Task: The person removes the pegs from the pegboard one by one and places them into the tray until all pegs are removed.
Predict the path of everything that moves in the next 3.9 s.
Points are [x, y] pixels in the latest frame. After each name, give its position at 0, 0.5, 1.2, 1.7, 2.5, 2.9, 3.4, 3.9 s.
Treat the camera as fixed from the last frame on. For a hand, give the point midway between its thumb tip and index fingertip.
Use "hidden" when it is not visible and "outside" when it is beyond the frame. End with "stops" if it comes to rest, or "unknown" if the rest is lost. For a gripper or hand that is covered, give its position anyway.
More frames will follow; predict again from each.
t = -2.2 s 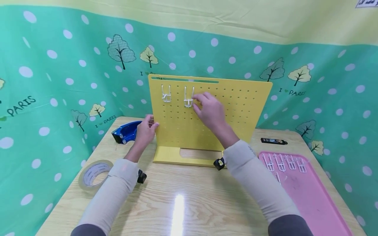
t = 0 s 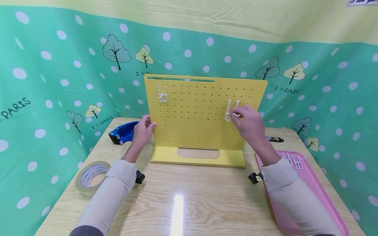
white wire peg hook: [231, 112] [257, 124] [285, 148] [291, 170] [286, 181] stops
right hand: [230, 113] [256, 127] [286, 151] [291, 173] [286, 183] [285, 183] [290, 179] [287, 156]

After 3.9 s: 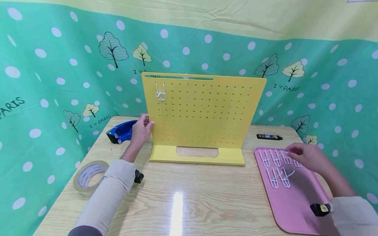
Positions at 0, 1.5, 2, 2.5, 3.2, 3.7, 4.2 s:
right hand: [286, 154] [187, 102] [161, 93] [155, 90] [155, 90] [157, 91] [158, 93]

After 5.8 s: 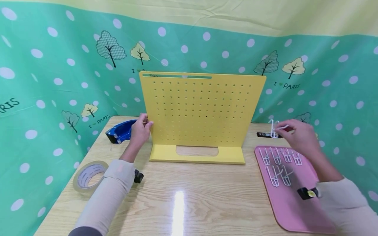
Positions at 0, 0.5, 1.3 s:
white wire peg hook: [275, 130] [302, 152] [294, 172]
right hand: [275, 130] [302, 153] [296, 175]

